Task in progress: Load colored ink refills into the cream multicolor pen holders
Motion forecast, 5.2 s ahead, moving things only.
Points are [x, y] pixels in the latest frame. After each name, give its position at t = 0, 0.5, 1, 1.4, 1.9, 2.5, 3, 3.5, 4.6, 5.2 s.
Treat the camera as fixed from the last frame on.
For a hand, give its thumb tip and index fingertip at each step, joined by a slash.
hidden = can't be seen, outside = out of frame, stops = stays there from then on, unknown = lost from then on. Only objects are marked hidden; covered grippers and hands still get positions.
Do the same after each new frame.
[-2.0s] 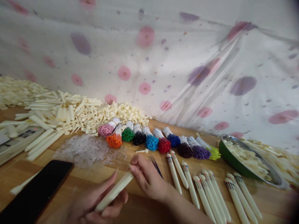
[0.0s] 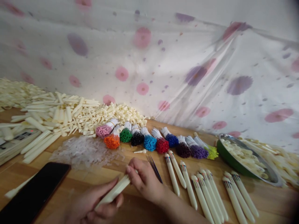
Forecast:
cream multicolor pen barrel: [114, 192] [120, 189] [120, 190] [120, 190] [118, 179] [107, 169] [66, 162] [68, 162] [95, 150] [96, 162]
left hand: [120, 180]/[117, 202] [124, 173]/[116, 204] [126, 179]/[121, 198] [129, 190]/[122, 200] [118, 179]/[121, 178] [109, 173]/[111, 166] [70, 142]/[75, 151] [72, 145]/[77, 154] [97, 128]/[100, 127] [105, 163]/[107, 160]
right hand: [127, 167]/[132, 177] [126, 164]/[134, 177] [125, 167]/[133, 177] [122, 169]/[128, 182] [122, 166]/[124, 172] [141, 155]/[139, 154] [134, 151]/[137, 158] [106, 128]/[108, 125] [100, 136]/[99, 137] [135, 140]/[136, 138]

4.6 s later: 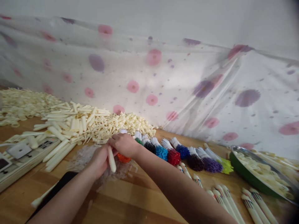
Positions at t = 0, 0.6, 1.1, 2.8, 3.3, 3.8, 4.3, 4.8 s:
cream multicolor pen barrel: [111, 159] [117, 172] [116, 185] [127, 196] [127, 195] [129, 193] [126, 187] [123, 186]
pink ink refill: hidden [138, 159] [139, 176] hidden [148, 193] [145, 195] hidden hidden
left hand: [113, 137]/[116, 136] [126, 173]/[126, 171] [130, 182]/[123, 197] [128, 195]/[125, 194] [129, 193]/[125, 194] [129, 192]/[127, 191] [129, 189]/[127, 185] [124, 187]/[124, 184]
right hand: [115, 145]/[114, 146] [154, 151]/[155, 150] [148, 168]/[146, 164] unknown

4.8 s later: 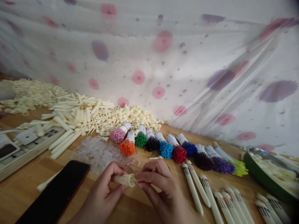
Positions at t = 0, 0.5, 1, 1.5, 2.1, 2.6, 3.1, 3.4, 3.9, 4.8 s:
cream multicolor pen barrel: [123, 180] [129, 189] [127, 181] [130, 185] [132, 190] [132, 190] [133, 190] [133, 190] [134, 192] [134, 189]
dark blue tweezers: [171, 170] [169, 170] [168, 169] [160, 195] [156, 192] [156, 194] [155, 194] [153, 193] [153, 193] [157, 192]
left hand: [124, 181]/[124, 178] [130, 191]/[127, 187] [129, 184]/[129, 178] [130, 188]/[133, 180] [132, 193]/[135, 183] [133, 196]/[137, 185] [133, 193]/[137, 186] [131, 192]/[136, 187] [132, 194]/[136, 190] [125, 184]/[135, 184]
right hand: [141, 180]/[133, 180] [144, 182]/[141, 185] [170, 172]/[171, 172] [168, 198]/[163, 197] [166, 200]/[160, 202] [166, 202]/[159, 202] [164, 199]/[160, 206] [163, 199]/[157, 203] [163, 199]/[158, 202] [163, 194]/[161, 196]

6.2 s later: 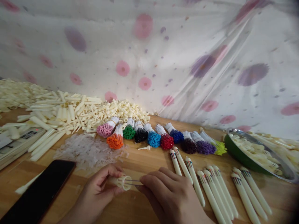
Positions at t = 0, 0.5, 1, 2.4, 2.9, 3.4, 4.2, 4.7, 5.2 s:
cream multicolor pen barrel: [121, 182] [120, 181] [120, 181] [101, 161] [100, 161] [103, 158] [110, 161] [110, 160] [110, 166]
dark blue tweezers: [137, 183] [135, 182] [135, 182] hidden [134, 172] stops
orange ink refill: hidden hidden hidden hidden hidden hidden hidden [120, 145] [144, 153]
left hand: [121, 185]/[119, 179] [120, 186]/[118, 179] [120, 183]/[119, 178] [105, 162]/[100, 161] [104, 162]/[101, 163] [110, 158]/[105, 157] [114, 147]/[113, 149] [114, 147]/[113, 148] [109, 167]/[112, 165]
right hand: [143, 183]/[140, 187] [143, 182]/[140, 189] [141, 182]/[139, 187] [125, 150]/[126, 149] [112, 138]/[116, 136] [113, 137]/[117, 134] [119, 145]/[122, 146] [123, 155]/[124, 162] [159, 155]/[161, 165]

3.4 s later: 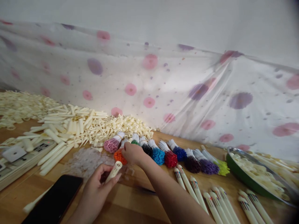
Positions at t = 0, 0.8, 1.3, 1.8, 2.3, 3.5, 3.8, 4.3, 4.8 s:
cream multicolor pen barrel: [113, 173] [120, 177] [120, 176] [121, 182] [124, 188] [126, 189] [129, 192] [126, 189] [116, 183]
dark blue tweezers: [148, 190] [148, 190] [148, 190] [148, 190] [148, 190] [148, 190] [148, 190] [148, 190] [146, 167]
orange ink refill: hidden hidden [128, 160] [153, 170] [145, 185] [145, 190] [144, 191] [141, 191] [133, 184]
left hand: [120, 173]/[115, 173] [125, 163]/[123, 164] [125, 162]/[122, 164] [119, 184]/[122, 182] [116, 187]/[123, 186] [117, 187]/[126, 188] [118, 190]/[128, 192] [117, 188]/[124, 189] [108, 182]/[114, 182]
right hand: [120, 152]/[123, 149] [126, 160]/[129, 162] [131, 171]/[133, 179] [168, 173]/[170, 183] [160, 183]/[163, 195] [154, 191]/[160, 204] [150, 190]/[156, 201] [147, 197]/[150, 187] [152, 172]/[149, 173]

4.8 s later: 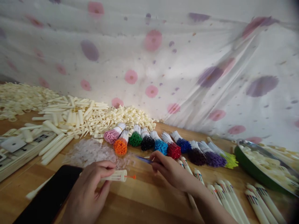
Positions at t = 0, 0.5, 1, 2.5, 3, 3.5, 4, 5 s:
cream multicolor pen barrel: [114, 176] [105, 167] [109, 169] [111, 172] [115, 173] [119, 179] [122, 181] [122, 182]
dark blue tweezers: [146, 161] [141, 168] [140, 170] [141, 176] [141, 176] [138, 180] [138, 181] [138, 183]
orange ink refill: [132, 177] [122, 166] [125, 167] [127, 172] [128, 172] [121, 177] [123, 179] [122, 183]
left hand: [105, 174]/[112, 175] [98, 167]/[103, 168] [102, 168]/[107, 170] [102, 171]/[109, 172] [107, 174]/[113, 173] [107, 179]/[118, 177] [109, 181]/[120, 179] [109, 180]/[120, 179]
right hand: [153, 164]/[150, 165] [146, 166]/[150, 178] [144, 169]/[148, 180] [144, 177]/[149, 189] [146, 175]/[149, 186] [146, 178]/[147, 192] [143, 182]/[146, 195] [143, 186]/[145, 194]

